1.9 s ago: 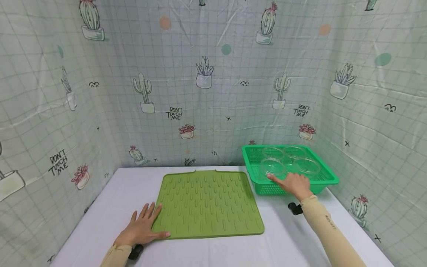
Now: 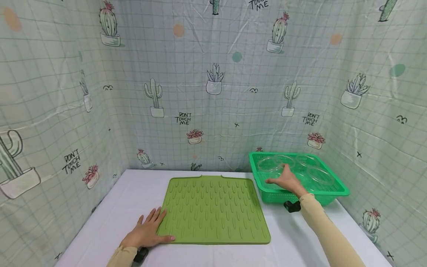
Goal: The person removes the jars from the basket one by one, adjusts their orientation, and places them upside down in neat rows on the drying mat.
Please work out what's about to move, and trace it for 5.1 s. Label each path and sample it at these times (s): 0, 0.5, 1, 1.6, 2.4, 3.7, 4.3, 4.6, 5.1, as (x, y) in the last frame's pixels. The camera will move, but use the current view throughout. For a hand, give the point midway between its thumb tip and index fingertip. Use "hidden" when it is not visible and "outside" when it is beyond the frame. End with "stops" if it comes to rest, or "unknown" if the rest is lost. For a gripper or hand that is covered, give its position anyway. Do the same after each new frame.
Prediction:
clear plastic jar: (270, 171) (270, 163) (250, 171) (237, 182) (230, 187) (227, 180) (224, 182) (223, 182) (216, 181)
right hand: (275, 171) (274, 163) (254, 172) (239, 180) (233, 185) (256, 162) (243, 171) (240, 171) (233, 168)

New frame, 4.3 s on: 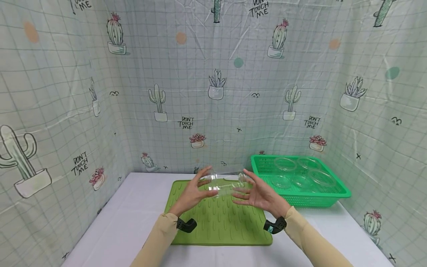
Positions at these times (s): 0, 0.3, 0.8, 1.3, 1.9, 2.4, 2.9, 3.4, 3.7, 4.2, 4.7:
clear plastic jar: (226, 183) (225, 183) (219, 182) (210, 176) (194, 179) (189, 184) stops
left hand: (216, 178) (214, 178) (189, 191) (177, 222) unknown
right hand: (245, 173) (242, 173) (234, 170) (218, 166) (197, 169) (194, 172) (193, 173) (206, 169) (225, 172) (261, 186) (290, 170)

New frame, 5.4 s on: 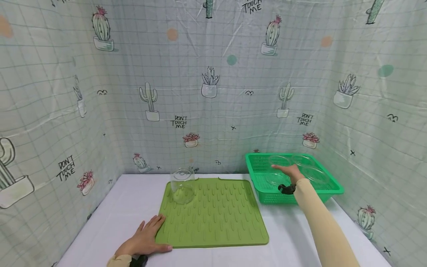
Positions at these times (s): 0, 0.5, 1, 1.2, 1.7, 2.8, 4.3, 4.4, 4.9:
clear plastic jar: (278, 169) (277, 169) (276, 168) (277, 167) (276, 164) (241, 176) (227, 191) stops
right hand: (285, 164) (284, 166) (282, 165) (282, 164) (281, 158) (243, 176) (228, 190) stops

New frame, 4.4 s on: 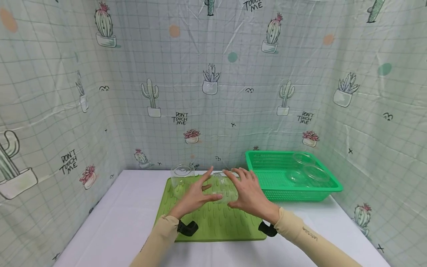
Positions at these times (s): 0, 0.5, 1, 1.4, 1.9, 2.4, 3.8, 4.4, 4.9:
clear plastic jar: (227, 187) (226, 187) (224, 184) (221, 179) (220, 179) (218, 180) (228, 174) (219, 179) (217, 179)
left hand: (218, 180) (219, 181) (213, 179) (209, 173) (208, 172) (204, 176) (178, 219) unknown
right hand: (227, 187) (225, 187) (232, 172) (248, 156) (243, 164) (234, 169) (231, 165) (220, 168) (218, 167)

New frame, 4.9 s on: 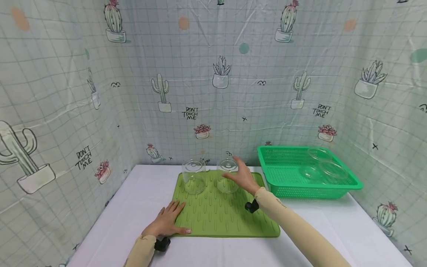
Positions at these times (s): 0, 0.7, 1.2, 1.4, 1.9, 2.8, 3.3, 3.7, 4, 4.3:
clear plastic jar: (330, 174) (330, 174) (330, 174) (330, 174) (330, 174) (326, 174) (320, 173) (316, 172) (312, 171) (312, 169)
right hand: (229, 164) (250, 162) (293, 160) (311, 162) (332, 175) (328, 175) (324, 170) (320, 173) (316, 170) (315, 167)

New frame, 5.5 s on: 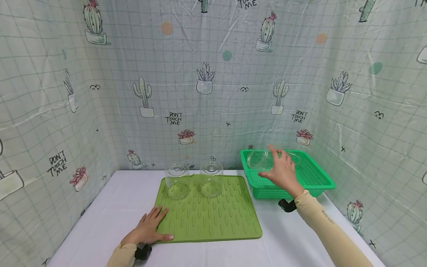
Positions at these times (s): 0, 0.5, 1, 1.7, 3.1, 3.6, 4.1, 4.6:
clear plastic jar: (263, 160) (247, 166) (244, 167) (226, 173) (219, 170) (213, 173) (204, 180) (193, 186)
left hand: (174, 220) (173, 220) (169, 194) (211, 165) (204, 170) (199, 171) (185, 181) (168, 214)
right hand: (264, 159) (246, 166) (244, 168) (229, 171) (242, 152) (230, 162) (218, 164) (195, 181)

